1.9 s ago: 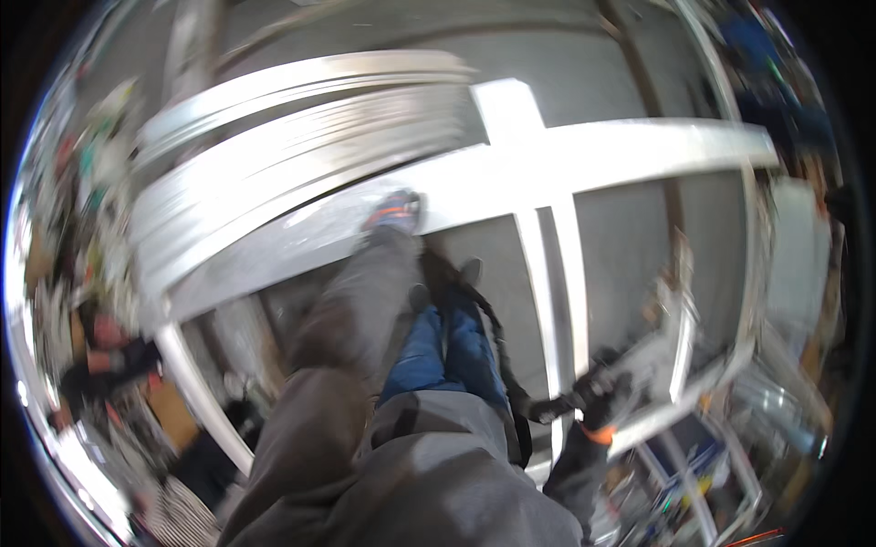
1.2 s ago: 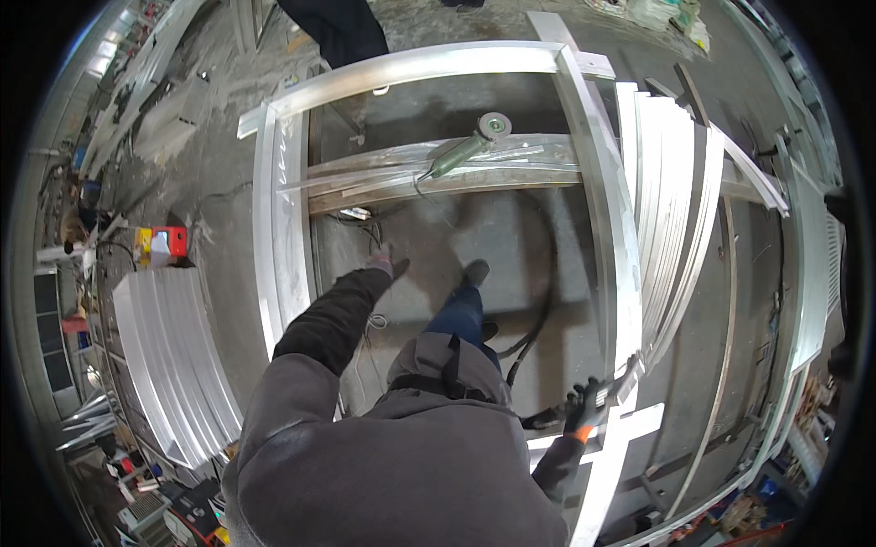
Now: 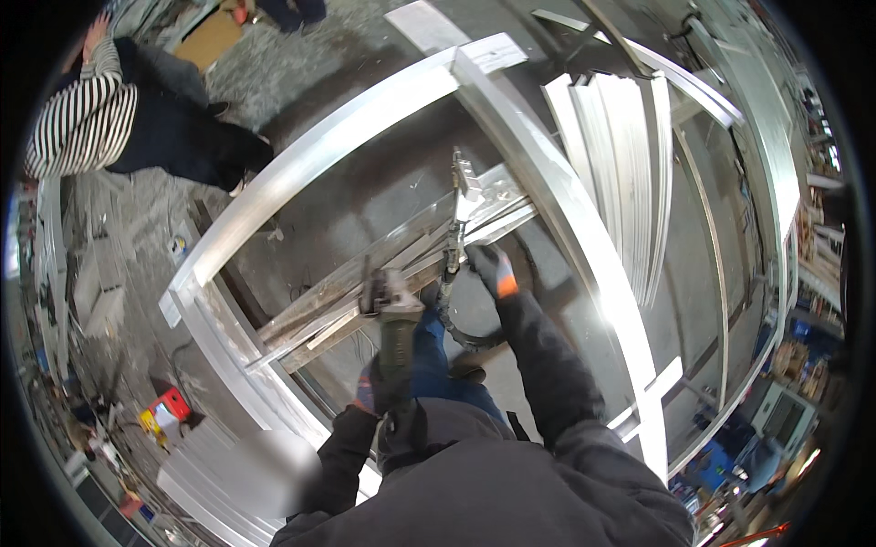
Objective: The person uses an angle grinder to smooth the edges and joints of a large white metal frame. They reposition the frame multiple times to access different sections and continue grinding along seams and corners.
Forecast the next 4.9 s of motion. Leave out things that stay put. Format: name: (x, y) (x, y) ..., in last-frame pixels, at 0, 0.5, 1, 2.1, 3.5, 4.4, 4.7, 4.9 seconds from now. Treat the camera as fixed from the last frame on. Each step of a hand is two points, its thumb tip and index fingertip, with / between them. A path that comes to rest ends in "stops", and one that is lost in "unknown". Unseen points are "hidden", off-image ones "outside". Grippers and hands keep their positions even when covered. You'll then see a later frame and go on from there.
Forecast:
green angle grinder: (396, 332) (611, 487) (613, 537) (636, 450) (640, 450) (636, 450) (642, 452) (643, 451)
left hand: (412, 369)/(406, 353) (577, 494)/(577, 464) (570, 535)/(567, 527) (622, 459)/(613, 448) (627, 455)/(621, 446) stops
right hand: (468, 254)/(467, 254) (617, 485)/(616, 456) (606, 535)/(609, 523) (613, 453)/(615, 451) (615, 448)/(622, 448) (610, 448)/(616, 448) (617, 450)/(625, 452) (620, 449)/(625, 449)

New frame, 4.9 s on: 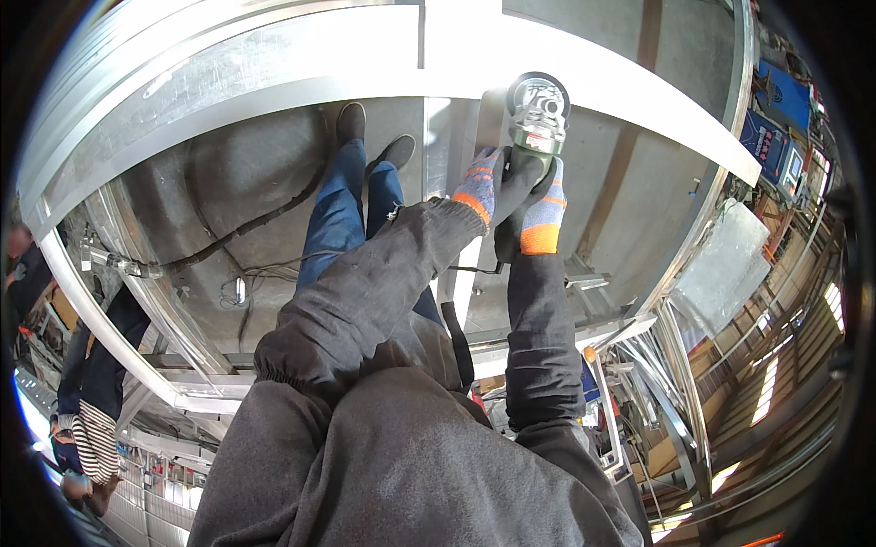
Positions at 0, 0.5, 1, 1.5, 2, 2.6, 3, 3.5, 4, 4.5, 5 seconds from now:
green angle grinder: (531, 156) (524, 150) (516, 156) (516, 155) (474, 189) (479, 153) (481, 155) (497, 159) (504, 154) (505, 153) (498, 160)
left hand: (541, 172)/(522, 162) (526, 162)/(515, 156) (520, 166)/(519, 154) (519, 167)/(517, 157) (484, 210)/(461, 207) (483, 175)/(463, 170) (487, 176)/(467, 168) (489, 167)/(483, 163) (495, 164)/(486, 159) (494, 162)/(484, 155) (488, 166)/(482, 163)
right hand: (507, 170)/(538, 156) (501, 166)/(532, 152) (494, 172)/(523, 156) (497, 171)/(525, 156) (450, 215)/(472, 189) (458, 177)/(474, 161) (461, 177)/(475, 160) (476, 170)/(503, 164) (476, 167)/(505, 155) (478, 163)/(503, 153) (467, 173)/(499, 162)

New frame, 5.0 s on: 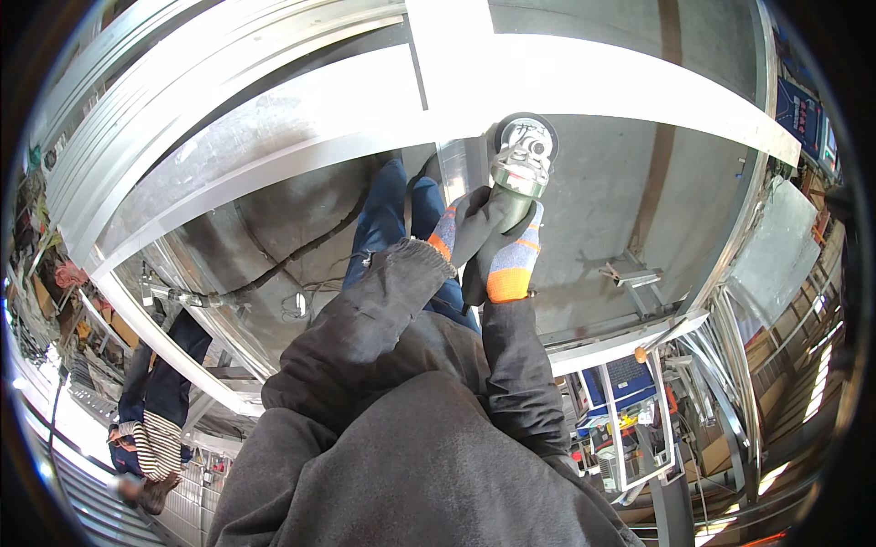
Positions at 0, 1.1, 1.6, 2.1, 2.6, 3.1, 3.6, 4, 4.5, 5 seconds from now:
green angle grinder: (515, 194) (478, 187) (490, 180) (473, 213) (292, 296) (328, 417) (425, 443) (467, 429) (476, 409) (476, 413)
left hand: (504, 202)/(502, 195) (476, 199)/(463, 197) (485, 191)/(472, 186) (426, 296)/(423, 257) (390, 343)/(337, 317) (356, 402)/(358, 384) (408, 444)/(407, 426) (461, 436)/(455, 423) (470, 422)/(470, 413) (469, 421)/(467, 411)
right hand: (484, 213)/(515, 197) (460, 210)/(477, 194) (473, 197)/(483, 180) (448, 230)/(456, 222) (298, 307)/(293, 279) (336, 429)/(335, 419) (431, 448)/(429, 440) (460, 428)/(463, 424) (467, 410)/(470, 407) (470, 416)/(474, 412)

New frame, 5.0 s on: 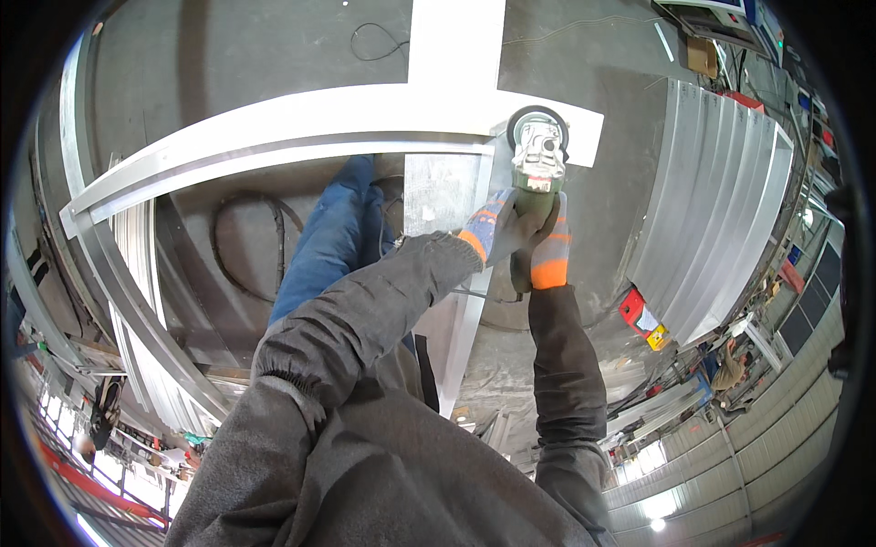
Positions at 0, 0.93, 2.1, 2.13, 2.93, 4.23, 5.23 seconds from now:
green angle grinder: (535, 189) (534, 186) (523, 199) (522, 200) (527, 205) (488, 209) (494, 327)
left hand: (539, 217)/(529, 205) (538, 213)/(534, 196) (533, 221)/(530, 204) (533, 220)/(529, 202) (538, 238)/(533, 221) (495, 224)/(488, 200) (403, 338)/(447, 324)
right hand: (521, 209)/(533, 193) (551, 196)/(533, 190) (514, 213)/(527, 198) (515, 212)/(527, 198) (535, 217)/(530, 208) (477, 215)/(481, 197) (501, 323)/(498, 311)

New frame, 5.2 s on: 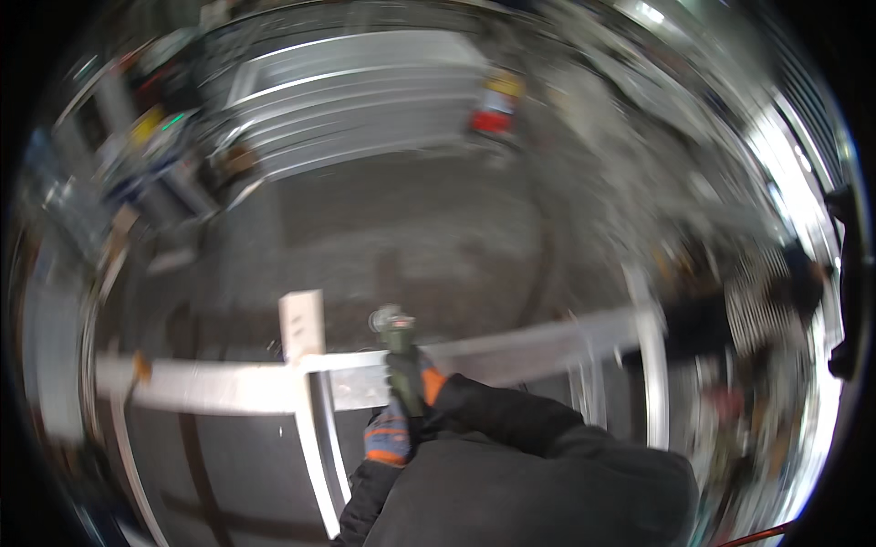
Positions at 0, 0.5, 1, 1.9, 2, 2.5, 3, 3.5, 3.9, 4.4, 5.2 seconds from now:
green angle grinder: (402, 362) (451, 395) (490, 452) (559, 505) (562, 516) (587, 463) (580, 361) (568, 357) (544, 341) (559, 347) (573, 346)
left hand: (409, 425)/(399, 397) (421, 430)/(426, 422) (459, 469)/(463, 457) (474, 470)/(486, 453) (457, 449)/(465, 430) (504, 366)/(505, 343) (546, 347)/(545, 329) (538, 343)/(531, 327) (525, 336)/(514, 316) (525, 338)/(522, 325) (573, 313)/(577, 305)
right hand: (395, 360)/(395, 360) (444, 392)/(442, 387) (496, 444)/(488, 436) (574, 505)/(571, 497) (577, 517)/(576, 510) (582, 454)/(589, 455) (572, 353)/(577, 361) (557, 348)/(564, 360) (529, 353)/(541, 355) (546, 350)/(557, 358) (565, 344)/(572, 354)

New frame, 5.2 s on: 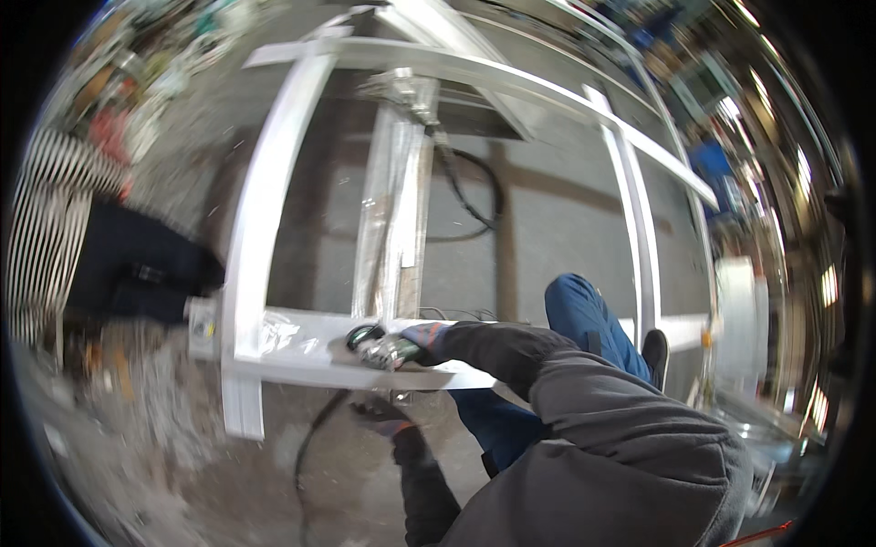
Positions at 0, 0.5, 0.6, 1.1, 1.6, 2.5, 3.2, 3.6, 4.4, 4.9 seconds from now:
green angle grinder: (397, 351) (385, 350) (405, 339) (652, 353) (560, 300) hidden (608, 455) (643, 434) (655, 450) (653, 415)
rectangular white metal frame: (452, 219) (452, 219) (452, 219) (452, 219) (452, 219) (452, 219) (484, 212) (515, 223) (544, 209) (532, 198)
left hand: (372, 395)/(353, 403) (317, 364)/(301, 366) (319, 358)/(305, 356) (561, 406)/(552, 374) (553, 316)/(543, 294) (503, 309)/(493, 310) (466, 386)/(467, 373) (564, 355)/(551, 347) (608, 328)/(604, 314) (417, 358)/(377, 364)
right hand: (414, 358)/(401, 341) (404, 357)/(393, 340) (430, 356)/(419, 335) (650, 353)/(643, 335) (592, 397)/(589, 394) (525, 408)/(515, 406) (607, 448)/(597, 450) (638, 432)/(628, 432) (645, 453)/(640, 453) (643, 426)/(643, 426)

